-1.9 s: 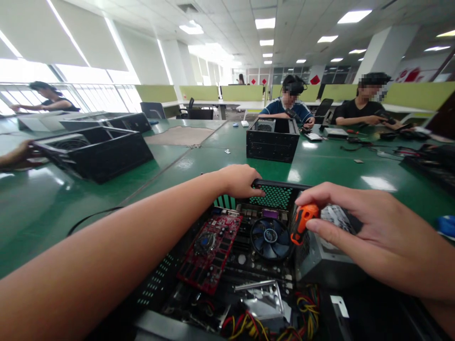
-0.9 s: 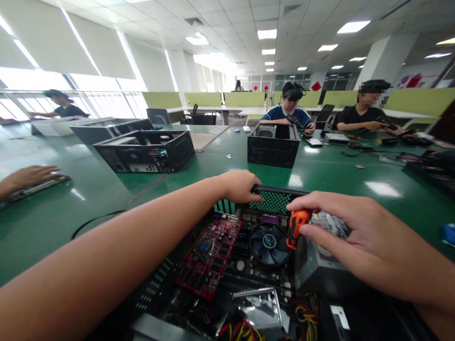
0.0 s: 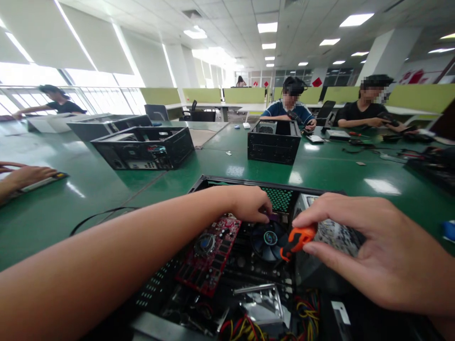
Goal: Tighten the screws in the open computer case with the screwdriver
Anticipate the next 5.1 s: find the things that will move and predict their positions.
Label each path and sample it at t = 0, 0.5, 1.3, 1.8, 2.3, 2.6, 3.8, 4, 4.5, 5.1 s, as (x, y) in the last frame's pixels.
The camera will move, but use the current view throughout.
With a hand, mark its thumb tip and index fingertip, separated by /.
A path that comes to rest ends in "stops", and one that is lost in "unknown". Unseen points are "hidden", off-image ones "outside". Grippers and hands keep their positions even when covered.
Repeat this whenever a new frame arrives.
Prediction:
orange and black screwdriver: (296, 241) (296, 237) (284, 237) (284, 231) (282, 236) (284, 241) (297, 221) (297, 223) (298, 222) (302, 225)
left hand: (266, 225)/(271, 223) (263, 227)/(254, 233) (269, 223)/(257, 230) (268, 225)/(259, 228) (268, 224)/(258, 229) stops
right hand: (309, 239)/(296, 239) (306, 233)/(294, 232) (297, 235)/(283, 233) (297, 231)/(283, 226) (297, 235)/(281, 234) (289, 240)/(283, 240) (305, 215)/(287, 212) (305, 216)/(288, 215) (307, 217)/(288, 215) (299, 225)/(296, 226)

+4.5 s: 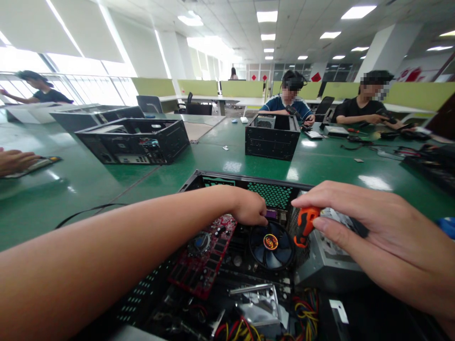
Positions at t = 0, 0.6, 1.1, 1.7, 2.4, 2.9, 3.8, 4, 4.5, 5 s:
orange and black screwdriver: (305, 225) (310, 228) (310, 229) (292, 249) (290, 251) (298, 273) (325, 236) (320, 237) (319, 236) (323, 254)
left hand: (266, 225)/(254, 229) (261, 225)/(253, 230) (258, 229)/(250, 230) stops
right hand: (316, 219)/(293, 216) (307, 229)/(302, 229) (315, 229)/(295, 222) (310, 247)/(289, 246) (305, 254)/(287, 252) (304, 284)/(297, 275) (337, 237)/(314, 233) (337, 238)/(308, 239) (336, 235)/(307, 238) (323, 254)/(321, 263)

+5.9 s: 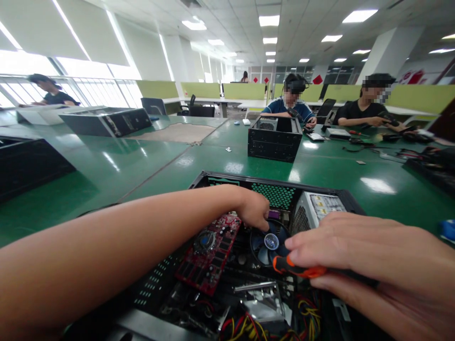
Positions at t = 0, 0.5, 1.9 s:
orange and black screwdriver: (295, 268) (298, 266) (302, 253)
left hand: (264, 230)/(253, 231) (265, 231)/(253, 231) (261, 235)/(270, 233)
right hand: (314, 276)/(288, 276) (317, 282)/(293, 276) (308, 265)/(290, 259)

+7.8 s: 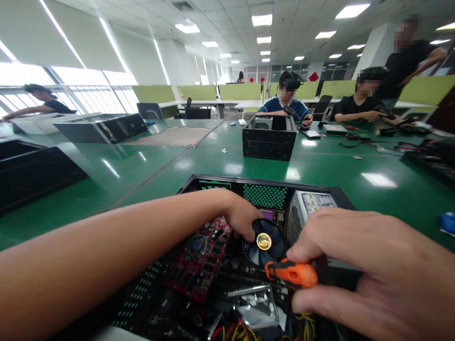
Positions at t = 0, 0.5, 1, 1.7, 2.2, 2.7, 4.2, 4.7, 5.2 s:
orange and black screwdriver: (291, 273) (304, 248) (306, 240) (308, 232) (315, 242) (294, 269) (288, 275) (294, 268) (301, 260)
right hand: (297, 286)/(300, 288) (328, 258)/(294, 248) unknown

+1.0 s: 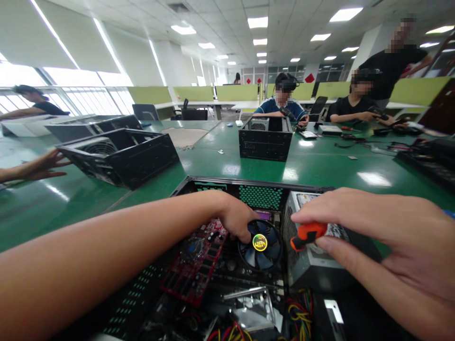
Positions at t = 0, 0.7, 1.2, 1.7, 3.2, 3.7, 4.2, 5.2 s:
orange and black screwdriver: (302, 244) (304, 234) (312, 245) (291, 273) (285, 279) (290, 272) (297, 263) (310, 246)

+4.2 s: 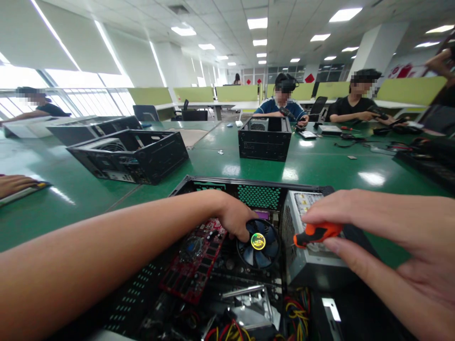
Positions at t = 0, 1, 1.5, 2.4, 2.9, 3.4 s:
orange and black screwdriver: (286, 260) (299, 244) (296, 243) (268, 262) stops

